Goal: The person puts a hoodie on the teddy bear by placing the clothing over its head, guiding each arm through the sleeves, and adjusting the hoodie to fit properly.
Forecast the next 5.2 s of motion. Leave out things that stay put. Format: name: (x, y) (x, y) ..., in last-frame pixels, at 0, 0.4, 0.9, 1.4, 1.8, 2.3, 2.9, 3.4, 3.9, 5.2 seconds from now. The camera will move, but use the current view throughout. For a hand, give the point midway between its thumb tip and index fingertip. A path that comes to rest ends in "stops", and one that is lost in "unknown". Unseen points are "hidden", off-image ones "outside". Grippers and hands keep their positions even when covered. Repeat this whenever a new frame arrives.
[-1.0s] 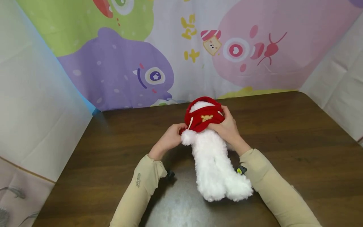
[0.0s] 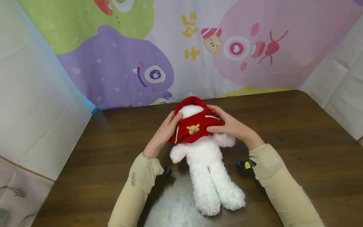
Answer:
white plush teddy bear: (203, 154) (204, 155) (202, 155) (206, 156) (209, 159) (214, 162) (215, 163) (216, 163) (215, 164) (200, 155)
red hoodie with bear patch: (194, 126) (195, 127) (193, 127) (194, 129) (195, 131) (198, 135) (198, 137) (197, 137) (197, 139) (199, 124)
left hand: (181, 113) (182, 116) (181, 112) (187, 115) (192, 117) (196, 120) (195, 121) (193, 120) (194, 120) (179, 120)
right hand: (203, 118) (204, 119) (204, 122) (206, 119) (206, 120) (205, 119) (208, 125) (202, 129) (206, 139) (205, 118)

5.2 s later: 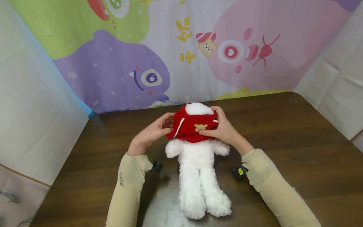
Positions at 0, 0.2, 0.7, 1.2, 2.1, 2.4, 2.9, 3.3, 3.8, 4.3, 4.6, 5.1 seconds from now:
white plush teddy bear: (197, 156) (193, 157) (194, 161) (189, 167) (190, 168) (194, 166) (194, 168) (195, 170) (195, 170) (195, 168) (193, 169) (192, 171)
red hoodie with bear patch: (195, 126) (195, 129) (198, 132) (198, 138) (201, 138) (204, 137) (204, 138) (203, 141) (204, 140) (204, 139) (202, 140) (200, 142)
left hand: (176, 122) (176, 119) (181, 120) (184, 121) (182, 127) (184, 134) (184, 129) (188, 124) (184, 128) (185, 127) (189, 122) (185, 121)

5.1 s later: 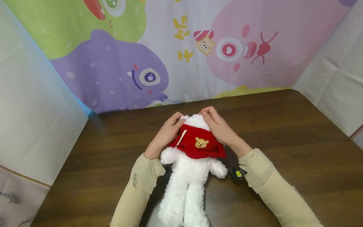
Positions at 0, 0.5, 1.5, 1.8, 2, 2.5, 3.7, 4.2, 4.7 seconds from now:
white plush teddy bear: (191, 170) (198, 161) (198, 158) (197, 156) (197, 155) (200, 156) stops
red hoodie with bear patch: (198, 141) (195, 133) (193, 131) (193, 129) (193, 128) (198, 129) (199, 134) (197, 138) (198, 139)
left hand: (183, 120) (175, 118) (174, 120) (175, 119) (174, 115) (188, 126) (188, 130) (186, 135) (185, 135)
right hand: (198, 115) (197, 120) (204, 129) (205, 129) (204, 126) (199, 126) (200, 129) (199, 134) (201, 136)

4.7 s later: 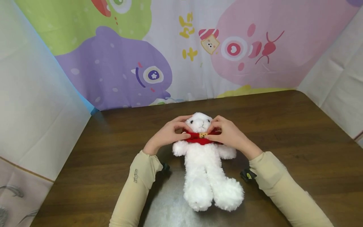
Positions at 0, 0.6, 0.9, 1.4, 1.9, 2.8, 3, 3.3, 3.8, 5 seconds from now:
left hand: (188, 133) (187, 128) (190, 125) (189, 123) (189, 125) (190, 117) (192, 116) (192, 121) (188, 117) (185, 115)
right hand: (204, 135) (208, 125) (208, 120) (209, 119) (209, 117) (207, 117) (207, 118) (209, 121) (207, 125) (206, 120)

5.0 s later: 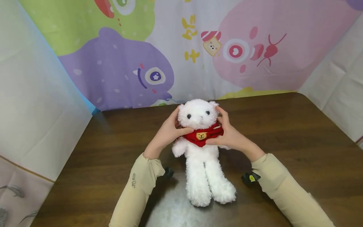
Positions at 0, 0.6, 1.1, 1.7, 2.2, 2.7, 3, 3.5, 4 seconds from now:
white plush teddy bear: (202, 153) (204, 154) (202, 153) (207, 153) (208, 152) (211, 148) (214, 143) (210, 143) (214, 139)
red hoodie with bear patch: (202, 136) (204, 138) (202, 137) (206, 135) (208, 134) (207, 129) (209, 125) (204, 126) (211, 122)
left hand: (187, 116) (189, 117) (188, 117) (182, 121) (192, 134) (191, 134) (193, 139) (189, 139) (194, 135)
right hand: (208, 122) (209, 117) (209, 119) (213, 116) (214, 115) (218, 110) (224, 107) (222, 106) (226, 101)

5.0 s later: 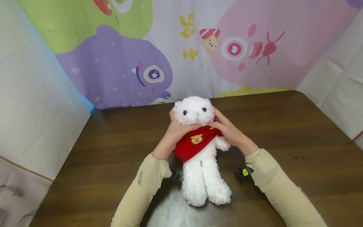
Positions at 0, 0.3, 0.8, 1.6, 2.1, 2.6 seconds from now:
white plush teddy bear: (201, 155) (199, 153) (198, 148) (198, 148) (193, 144) (190, 139)
red hoodie with bear patch: (195, 143) (192, 140) (188, 136) (189, 134) (187, 127) (184, 125)
left hand: (186, 114) (181, 110) (178, 109) (176, 108) (168, 104) (157, 102)
right hand: (204, 113) (210, 116) (204, 128) (209, 127) (208, 125) (205, 129)

